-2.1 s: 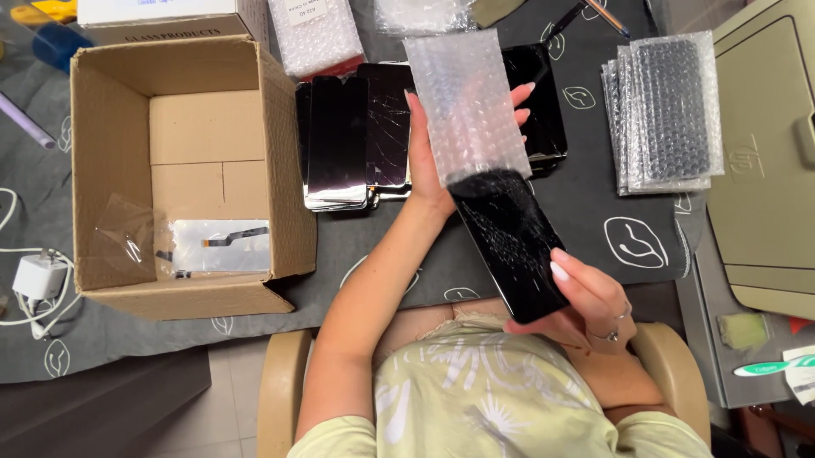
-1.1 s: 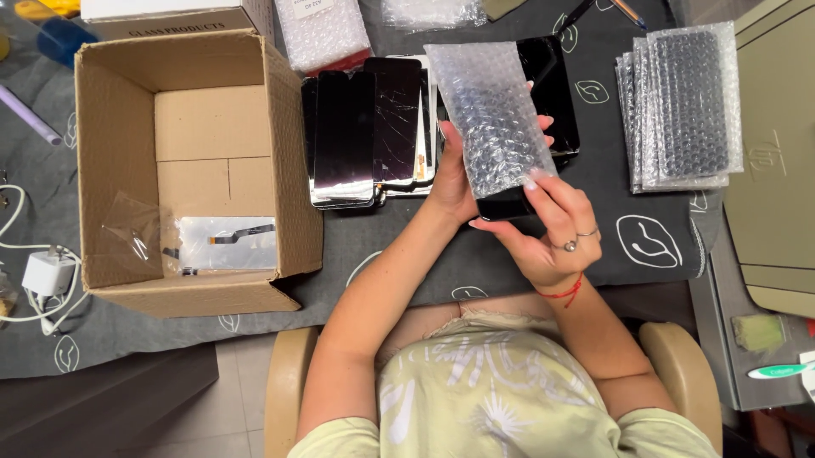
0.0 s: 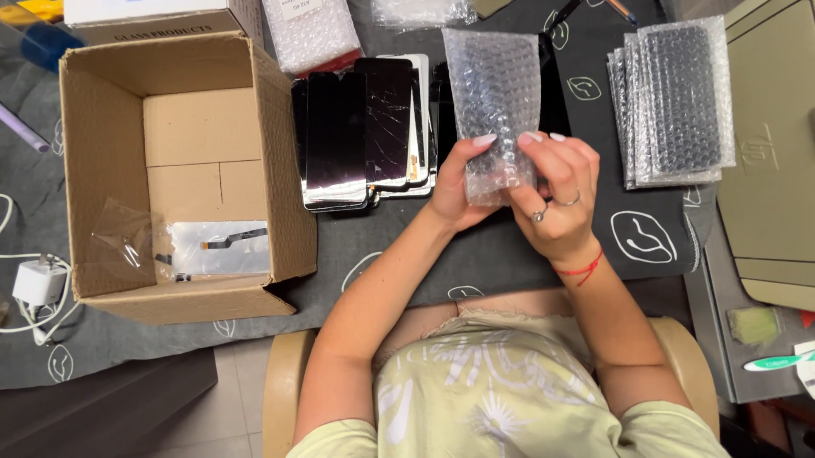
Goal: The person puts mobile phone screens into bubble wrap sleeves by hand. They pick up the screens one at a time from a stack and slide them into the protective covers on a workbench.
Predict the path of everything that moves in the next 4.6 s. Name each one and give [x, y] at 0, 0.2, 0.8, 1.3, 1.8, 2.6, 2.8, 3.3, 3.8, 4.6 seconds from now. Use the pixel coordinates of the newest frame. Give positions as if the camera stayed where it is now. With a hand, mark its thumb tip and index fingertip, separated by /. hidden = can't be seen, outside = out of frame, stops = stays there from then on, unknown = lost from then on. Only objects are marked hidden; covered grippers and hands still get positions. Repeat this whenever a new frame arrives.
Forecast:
cracked black phone screen: [497, 117] [497, 110] [541, 119] [593, 133] [702, 89] [683, 86] stops
plain bubble wrap sleeve: [495, 112] [496, 105] [541, 119] [593, 133] [701, 92] [682, 86] stops
bubble wrap sleeve with white label: [311, 28] [311, 28] [311, 28] [311, 28] [311, 28] [311, 28] [311, 28] [311, 28] [298, 16] outside
left hand: [494, 133]/[532, 135] [495, 134]/[525, 135] [554, 175]/[565, 150] [550, 211]/[557, 170] [549, 199]/[569, 177] [554, 213]/[546, 247] [555, 250]/[537, 273] [543, 247]/[515, 260] [546, 227]/[522, 263] [543, 235]/[514, 263]
right hand: [505, 170]/[510, 181] [508, 163]/[511, 169] [623, 174]/[601, 158] [635, 190]/[635, 184] [733, 151]/[728, 154] [693, 151]/[695, 117] [558, 86]/[545, 42] [347, 54]/[325, 21] [335, 37]/[327, 36] outside

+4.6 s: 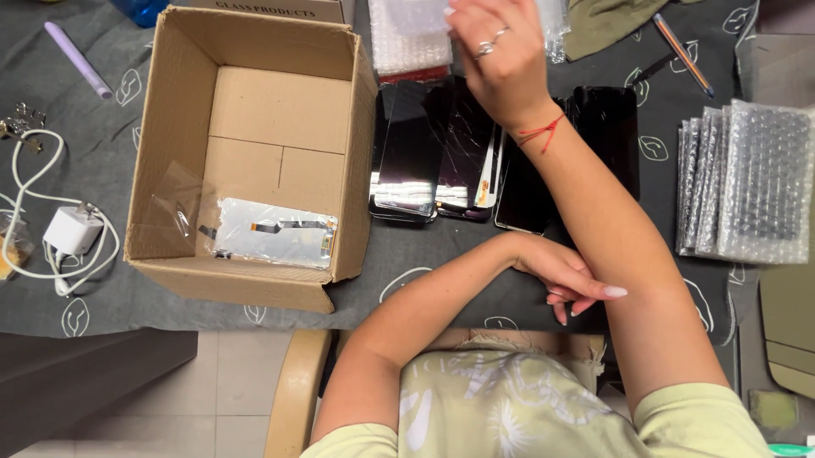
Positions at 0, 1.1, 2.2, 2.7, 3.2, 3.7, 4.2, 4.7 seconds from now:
bubble wrap sleeve with white label: [420, 13] [644, 206] [634, 242] [688, 198] [525, 140] [483, 122] [472, 118] [469, 115]
black phone screen: [522, 193] [522, 193] [522, 193] [522, 193] [522, 193] [522, 193] [522, 193] [560, 192]
left hand: [619, 295]/[573, 312] [576, 163]/[660, 232] [602, 252]/[650, 226] [527, 144]/[617, 138] [491, 133]/[550, 81] [452, 118]/[494, 68] [430, 102]/[501, 60] [407, 101]/[494, 65]
right hand: [455, 22]/[450, 14] [745, 190]/[737, 187] [708, 256]/[737, 245] [728, 226]/[719, 237] [533, 214]/[546, 223] [559, 231]/[566, 210] [521, 235]/[537, 199] [588, 242]/[577, 220]

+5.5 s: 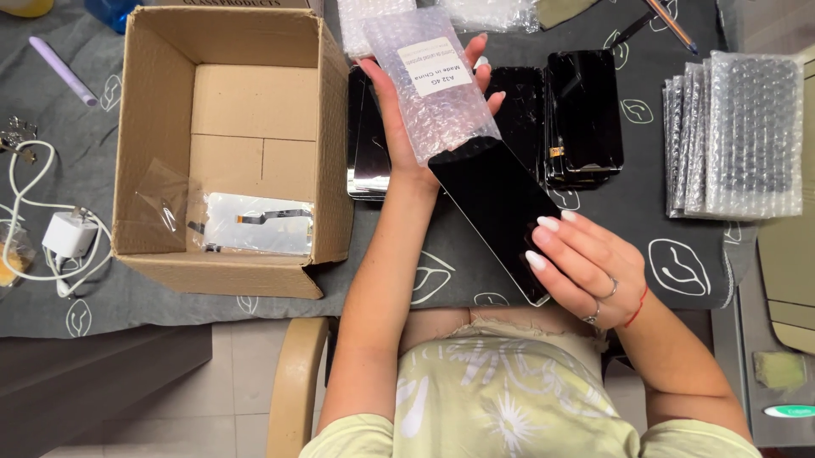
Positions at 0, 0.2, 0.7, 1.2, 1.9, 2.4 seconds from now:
bubble wrap sleeve with white label: [432, 84] [438, 82] [453, 96] [477, 106] [486, 112] [487, 112]
black phone screen: [500, 218] [501, 205] [483, 154] [482, 117] [487, 111] [488, 111]
left hand: [362, 69]/[458, 32] [374, 66]/[460, 32] [387, 99]/[480, 32] [431, 116]/[506, 47] [446, 117]/[519, 54] [460, 123]/[536, 62]
right hand: [542, 255]/[534, 259] [541, 245]/[528, 243] [519, 208]/[507, 200] [523, 169]/[511, 170] [547, 161]/[536, 167] [530, 161]/[531, 143]

